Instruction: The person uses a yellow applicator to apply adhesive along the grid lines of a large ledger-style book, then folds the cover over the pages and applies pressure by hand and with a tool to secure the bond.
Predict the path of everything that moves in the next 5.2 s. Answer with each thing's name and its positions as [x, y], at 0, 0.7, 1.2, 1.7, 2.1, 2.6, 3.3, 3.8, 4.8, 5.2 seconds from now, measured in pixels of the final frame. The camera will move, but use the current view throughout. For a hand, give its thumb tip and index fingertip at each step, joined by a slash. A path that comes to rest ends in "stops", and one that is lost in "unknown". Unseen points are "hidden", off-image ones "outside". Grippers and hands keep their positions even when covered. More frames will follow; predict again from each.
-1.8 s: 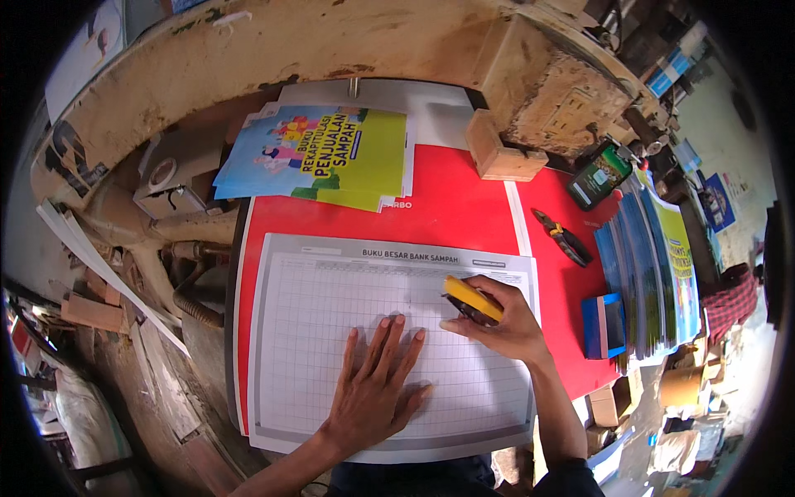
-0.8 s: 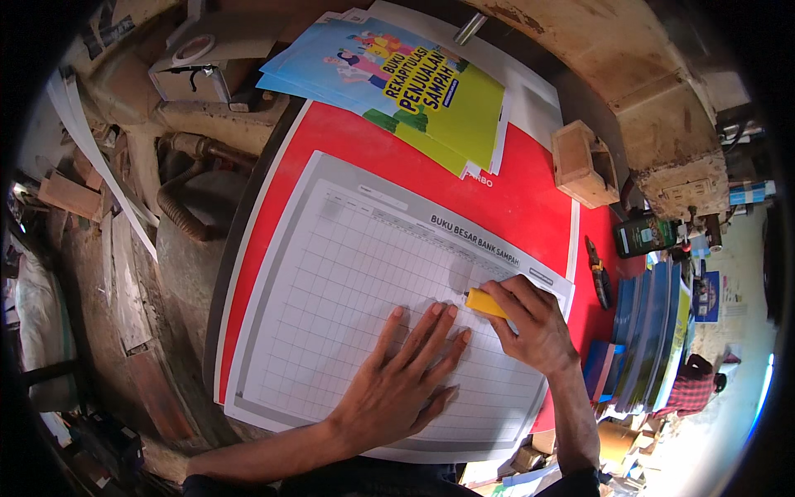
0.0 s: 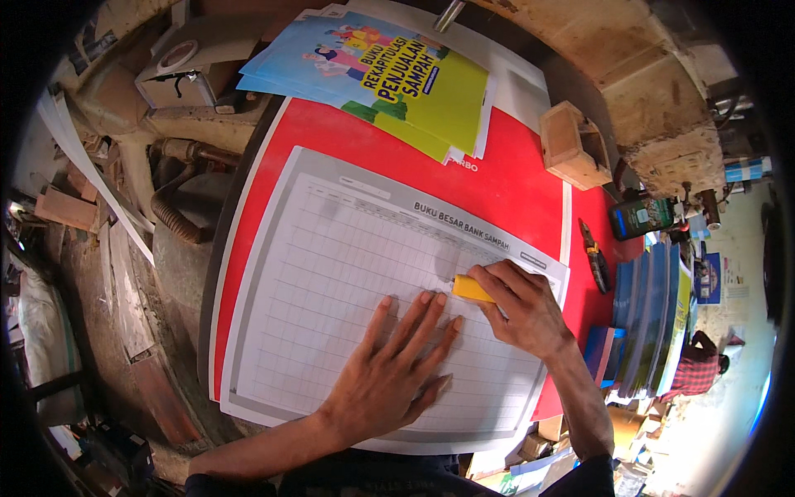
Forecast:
yellow stapler-like tool: [477, 290] [480, 273] [483, 293] [482, 291] [472, 293] [485, 294] [485, 290] [483, 300] [464, 377] [456, 379]
right hand: [479, 302]/[473, 273] [461, 282]/[457, 272] [471, 305]/[473, 275] [471, 303]/[472, 274] [474, 306]/[467, 277] [473, 301]/[469, 275] [470, 297]/[468, 272] [462, 307]/[461, 280] [456, 380]/[460, 356] [457, 382]/[451, 361]

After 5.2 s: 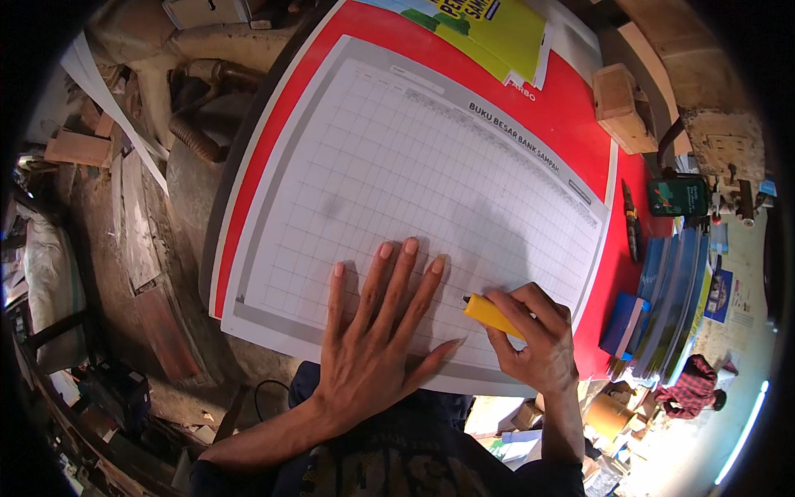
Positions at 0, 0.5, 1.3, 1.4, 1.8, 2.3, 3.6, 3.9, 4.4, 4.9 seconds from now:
yellow stapler-like tool: [493, 317] [488, 315] [505, 298] [505, 310] [495, 319] [481, 319] [613, 310] [596, 315] [597, 320] [598, 325]
large open ledger book with blue-green cover: [425, 224] [425, 224] [425, 224] [425, 224] [425, 224] [425, 224] [425, 224] [486, 250] [626, 160] [452, 229]
right hand: [492, 322]/[492, 294] [493, 318]/[488, 296] [483, 307]/[478, 292] [481, 316]/[483, 295] [489, 324]/[490, 294] [488, 321]/[486, 298] [596, 298]/[613, 286] [580, 310]/[604, 297] [611, 332]/[622, 308] [656, 242]/[679, 241]

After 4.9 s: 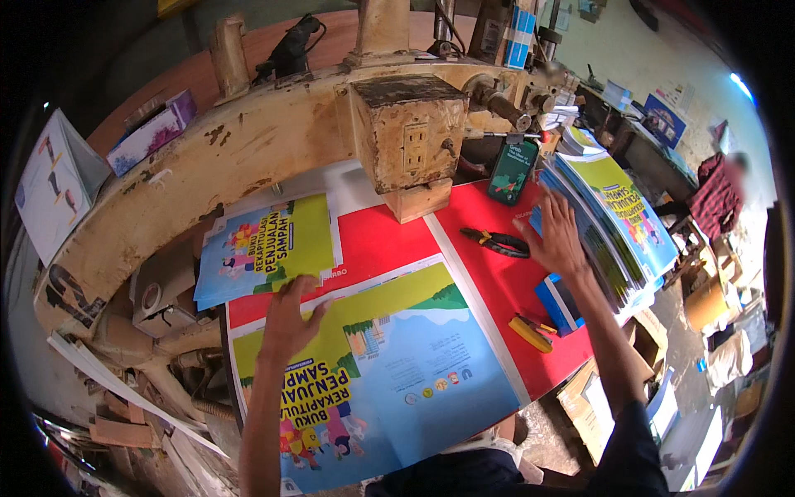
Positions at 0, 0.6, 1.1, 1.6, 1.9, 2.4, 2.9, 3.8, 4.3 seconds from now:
yellow stapler-like tool: [530, 333] [530, 333] [530, 333] [530, 333] [530, 333] [528, 318] [388, 362] [403, 366] [429, 432]
left hand: [330, 309]/[319, 294] [303, 346]/[297, 335] outside/[458, 496] [357, 395]/[315, 360] [370, 415]/[326, 378] [400, 419]/[378, 380] [408, 419]/[388, 384] [387, 428]/[376, 399] [410, 461]/[381, 409]
right hand: [519, 227]/[535, 198] [516, 183]/[532, 162] [481, 259]/[491, 226] [487, 258]/[499, 227] [502, 273]/[507, 256] [524, 310]/[525, 302] [407, 365]/[381, 352] [407, 375]/[394, 355] [447, 432]/[416, 423]

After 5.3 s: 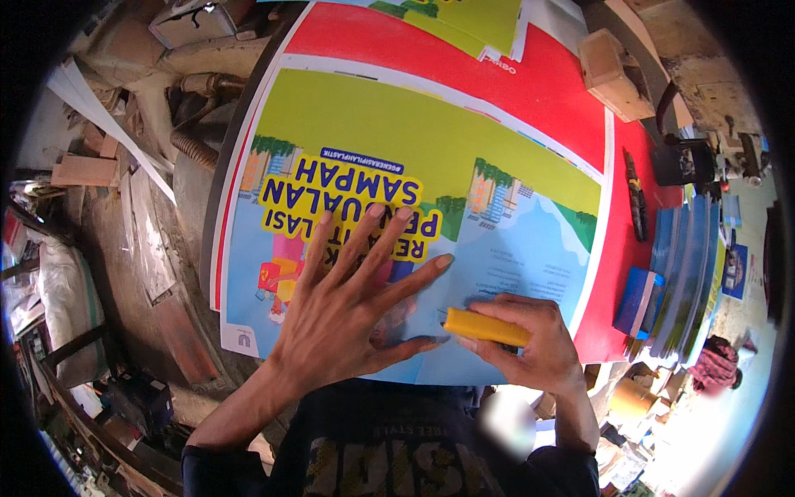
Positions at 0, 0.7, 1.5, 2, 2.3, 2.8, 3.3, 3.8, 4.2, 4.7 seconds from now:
yellow stapler-like tool: [484, 328] [612, 288] stops
black and yellow pliers: [635, 190] [635, 190] [513, 223] [513, 223] [511, 229] [538, 235] [640, 341] [641, 345] [660, 333] [665, 329]
left hand: [428, 349]/[445, 264] [406, 237]/[417, 190] [462, 238]/[476, 174] [464, 237]/[482, 170] [463, 237]/[478, 174] [459, 232]/[479, 164] [437, 226]/[459, 160] stops
right hand: [475, 340]/[475, 312] [628, 196]/[645, 198] [541, 259]/[532, 219] [543, 249]/[540, 226] [533, 254]/[541, 214] [538, 255]/[561, 241] [640, 349]/[643, 344] [642, 364]/[645, 341] [661, 356]/[673, 335] [669, 340]/[680, 321]

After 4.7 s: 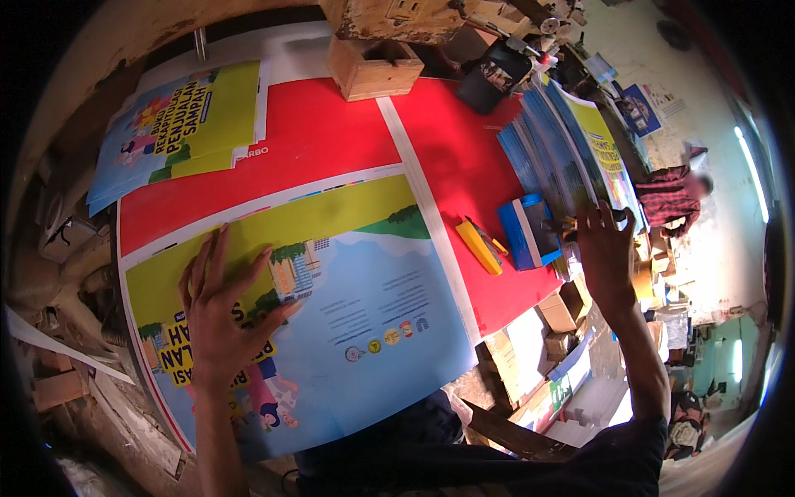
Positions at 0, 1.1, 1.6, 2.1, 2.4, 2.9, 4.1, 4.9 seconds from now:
black and yellow pliers: [576, 227] [475, 344] [484, 351] [479, 351] [405, 362] [381, 369] [372, 375] [557, 267]
left hand: [288, 310]/[263, 254] [430, 356]/[445, 313] [525, 218]/[525, 208] [427, 239]/[424, 227] [313, 391]/[294, 316] [332, 406]/[310, 331] [327, 409]/[308, 336] [313, 408]/[290, 336]
right hand: [587, 233]/[585, 209] [489, 349]/[451, 321] [494, 379]/[467, 352] [496, 380]/[472, 348] [440, 380]/[412, 352] [420, 383]/[397, 353] [394, 374]/[378, 350] [568, 270]/[555, 263]

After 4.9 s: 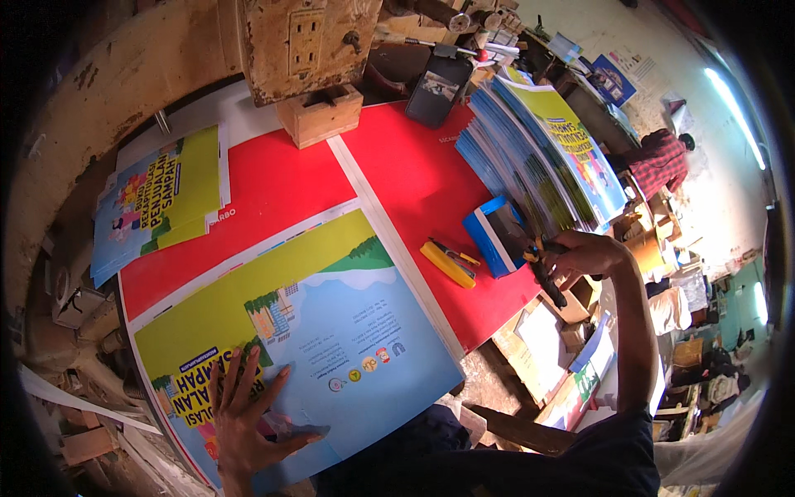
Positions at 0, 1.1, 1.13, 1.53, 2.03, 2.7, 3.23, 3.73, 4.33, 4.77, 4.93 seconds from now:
black and yellow pliers: [543, 265] [454, 210] [439, 194] [411, 196] stops
left hand: [314, 436]/[283, 374] [313, 435]/[280, 377] [314, 434]/[281, 377] [318, 436]/[288, 377] [327, 438]/[293, 380] [329, 440]/[295, 380] [319, 432]/[287, 373] [320, 433]/[289, 371] [330, 440]/[295, 382] stops
right hand: [552, 265]/[539, 260] [449, 226]/[457, 233] [435, 221]/[447, 227] [407, 137]/[429, 117] [403, 147]/[415, 127] [405, 132]/[420, 114] [413, 139]/[426, 119] [413, 132]/[426, 105] [411, 137]/[422, 118] [412, 131]/[423, 113] [412, 129]/[424, 110]

